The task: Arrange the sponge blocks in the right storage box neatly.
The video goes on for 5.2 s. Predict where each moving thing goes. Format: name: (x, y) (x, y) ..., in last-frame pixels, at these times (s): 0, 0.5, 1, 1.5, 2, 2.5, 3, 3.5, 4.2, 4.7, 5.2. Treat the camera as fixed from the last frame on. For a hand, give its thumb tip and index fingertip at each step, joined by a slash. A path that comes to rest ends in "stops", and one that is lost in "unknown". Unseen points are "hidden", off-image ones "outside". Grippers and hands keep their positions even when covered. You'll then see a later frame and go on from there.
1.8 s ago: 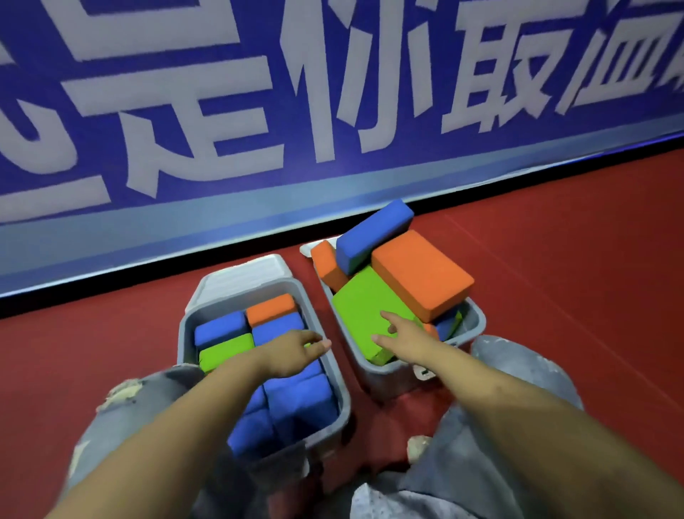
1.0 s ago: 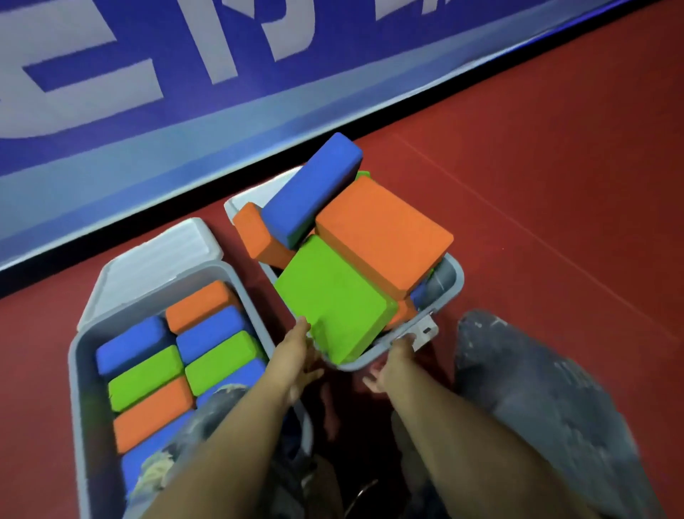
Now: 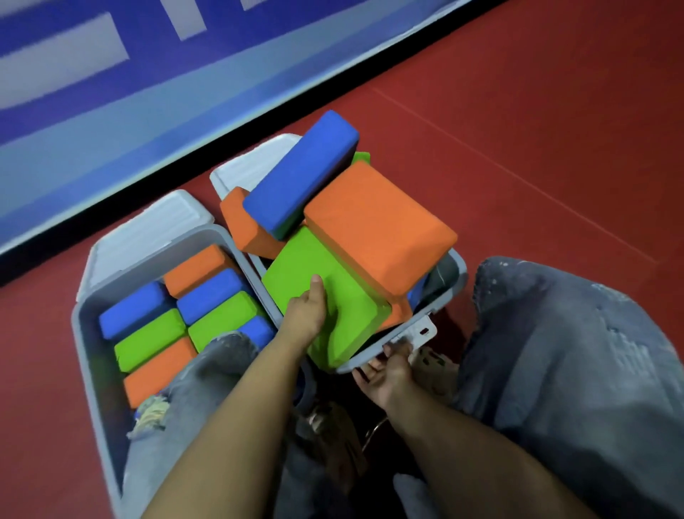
gray storage box with hinged lid: (358, 300) (361, 282) stops
orange sponge block 1: (379, 228) (379, 230) (389, 221) (434, 155) (425, 141) (356, 134) (252, 176) (262, 173) (368, 160) (392, 160) (382, 174)
blue sponge block 1: (301, 172) (301, 172) (301, 172) (327, 171) (296, 138) (256, 212) (194, 327) (187, 332) (192, 309) stops
green sponge block 1: (324, 294) (324, 294) (324, 294) (324, 294) (324, 294) (324, 294) (324, 294) (324, 294) (322, 293) (292, 314) (225, 252)
left hand: (315, 273)/(325, 302) (333, 255)/(328, 260) (308, 236)/(258, 221) (317, 233)/(265, 189) (295, 215)/(248, 194) (243, 232)/(244, 244) (194, 345)/(182, 348) (193, 319)/(160, 320) (371, 279)/(357, 279) (304, 277)/(248, 249) (217, 237)/(141, 224)
right hand: (408, 338)/(378, 345) (441, 234)/(447, 261) (410, 215)/(414, 231) (424, 154)/(495, 123) (416, 155)/(477, 103) (356, 167)/(417, 97) (258, 209)/(303, 128) (265, 198)/(308, 123) (372, 177)/(420, 116) (392, 181)/(445, 121) (386, 195)/(429, 136)

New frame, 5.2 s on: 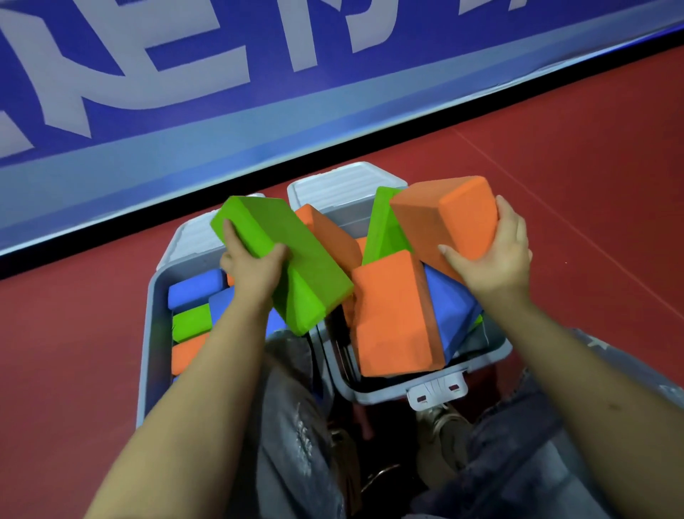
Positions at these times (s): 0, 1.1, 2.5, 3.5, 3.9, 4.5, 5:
orange sponge block 1: (444, 223) (424, 218) (461, 223) (532, 192) (555, 211) (490, 248) (484, 289)
green sponge block 1: (283, 260) (242, 309) stops
orange sponge block 2: (331, 238) (331, 238) (341, 232) (342, 251) stops
orange sponge block 3: (395, 314) (365, 344) (379, 308) stops
blue sponge block 2: (452, 308) (452, 308) (452, 308) (452, 308) (460, 301) (411, 308) (388, 320)
left hand: (280, 247)/(224, 222) (364, 283)/(334, 272) (337, 238)/(304, 236) (448, 248)/(436, 227) (491, 299)/(496, 268) (418, 284)/(377, 268) (360, 334)/(382, 274)
right hand: (443, 244)/(500, 196) (433, 222)/(493, 193) (462, 224)/(525, 191) (518, 202)/(601, 162) (539, 209)/(610, 179) (487, 246)/(526, 202) (482, 297)/(480, 240)

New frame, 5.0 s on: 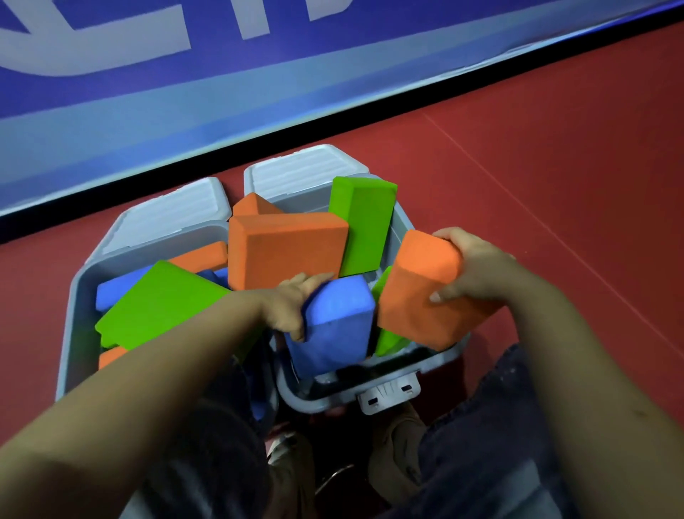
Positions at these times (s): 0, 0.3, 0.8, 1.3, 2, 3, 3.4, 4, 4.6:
orange sponge block 1: (433, 291) (419, 300) (408, 306) (391, 285) (308, 229) (377, 259) (405, 314) (412, 345) (408, 350)
blue sponge block 2: (332, 324) (336, 345) (326, 355) stops
green sponge block 3: (385, 321) (385, 321) (385, 321) (385, 321) (379, 302) (452, 168) (444, 185) (409, 237) (403, 263)
left hand: (303, 340)/(330, 272) (301, 377)/(331, 306) (347, 280)/(339, 262) (369, 305)/(351, 231) (293, 232)/(259, 204) (361, 279)/(324, 243) (392, 338)/(376, 280) (379, 348)/(383, 319) (376, 335)/(348, 340)
right hand: (429, 300)/(431, 236) (425, 317)/(400, 247) (413, 323)/(384, 252) (423, 233)/(434, 209) (360, 326)/(395, 291) (451, 219)/(496, 154) (455, 221)/(474, 170) (434, 256)/(429, 202) (429, 271)/(418, 226)

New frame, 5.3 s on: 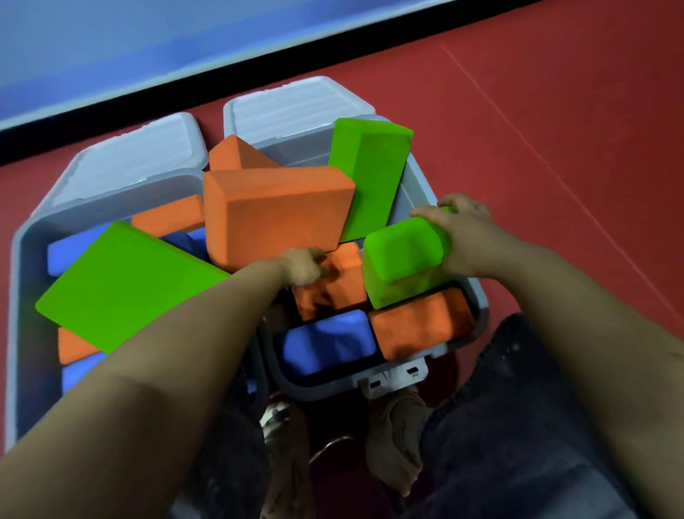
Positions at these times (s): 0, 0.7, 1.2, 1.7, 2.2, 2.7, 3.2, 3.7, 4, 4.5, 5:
orange sponge block 2: (278, 216) (278, 216) (278, 216) (271, 227) (279, 206) (265, 202) (220, 171) (176, 176) (103, 145) (275, 8) (442, 98)
orange sponge block 3: (331, 281) (326, 280) (328, 292) stops
green sponge block 3: (408, 260) (407, 256) (402, 265) (404, 278) (406, 270) (404, 267) (403, 275) (396, 276) stops
left hand: (331, 270)/(323, 254) (320, 251)/(315, 271) (332, 278)/(324, 281) (308, 266)/(308, 251) (303, 218)/(288, 203) (275, 226)/(253, 150) (240, 162)/(167, 101) (234, 146)/(144, 98) (127, 135)/(133, 194) (241, 165)/(258, 183) (332, 172)/(303, 161)
right hand: (429, 262)/(410, 214) (437, 261)/(413, 206) (413, 283)/(413, 214) (385, 274)/(392, 232) (366, 284)/(380, 248) (364, 281)/(376, 244) (384, 291)/(385, 256) (335, 240)/(354, 229) (284, 160)/(273, 212) (337, 123)/(404, 60) (434, 153)/(455, 106)

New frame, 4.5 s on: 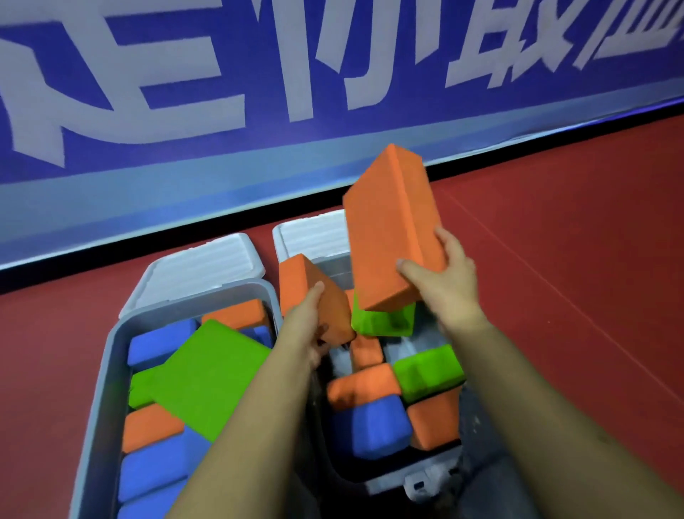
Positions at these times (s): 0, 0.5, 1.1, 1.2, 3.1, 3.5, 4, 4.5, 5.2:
orange sponge block 2: (393, 227) (464, 253) (459, 255) (456, 259) (455, 234) (450, 229) (456, 212) (475, 215) (470, 224)
green sponge block 2: (384, 319) (384, 319) (382, 291) (374, 299) (345, 346) stops
orange sponge block 5: (366, 349) (366, 349) (366, 349) (366, 349) (366, 328) (378, 315) (380, 285) (423, 325) (411, 343)
left hand: (324, 283)/(330, 294) (372, 285)/(348, 276) (387, 282)/(367, 251) (374, 300)/(357, 253) (390, 289)/(363, 289) (396, 287)/(375, 280) (381, 284)/(355, 250) (405, 333)/(410, 302) (381, 276)/(374, 286)
right hand: (397, 261)/(435, 226) (456, 276)/(466, 246) (457, 268)/(467, 239) (454, 269)/(464, 238) (454, 293)/(467, 257) (445, 281)/(457, 248) (445, 267)/(462, 233) (458, 261)/(480, 230) (445, 270)/(460, 239)

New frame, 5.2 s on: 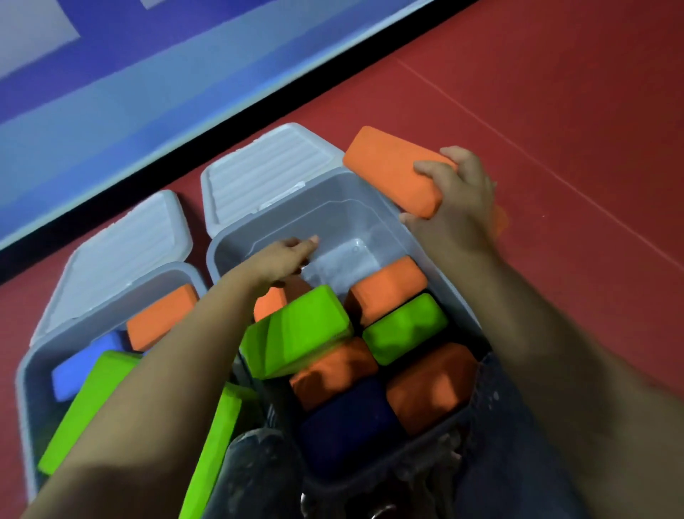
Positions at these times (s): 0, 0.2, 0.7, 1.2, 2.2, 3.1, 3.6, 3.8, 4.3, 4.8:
orange sponge block 2: (404, 171) (375, 161) (355, 257) (361, 241) (361, 230) (356, 244) (361, 243) (361, 241) (353, 238) (383, 184)
green sponge block 2: (296, 332) (302, 330) (305, 332) (287, 339) (287, 339) (299, 341) (287, 313) (292, 313) (283, 314) (297, 312)
orange sponge block 4: (278, 299) (278, 299) (278, 299) (265, 294) (276, 273) (230, 320) stops
left hand: (320, 236)/(317, 248) (313, 335)/(290, 277) (304, 360)/(292, 284) (256, 261)/(253, 277) (279, 291)/(281, 228) (293, 376)/(300, 292) (277, 334)/(285, 259) (283, 332)/(298, 261) (288, 328)/(290, 264) (312, 307)/(319, 261)
right hand: (398, 220)/(413, 167) (376, 211)/(390, 156) (366, 277)/(360, 207) (376, 270)/(374, 204) (378, 265)/(380, 204) (375, 279)/(366, 220) (381, 274)/(376, 216) (381, 275)/(376, 216) (373, 274)/(370, 214) (403, 233)/(416, 175)

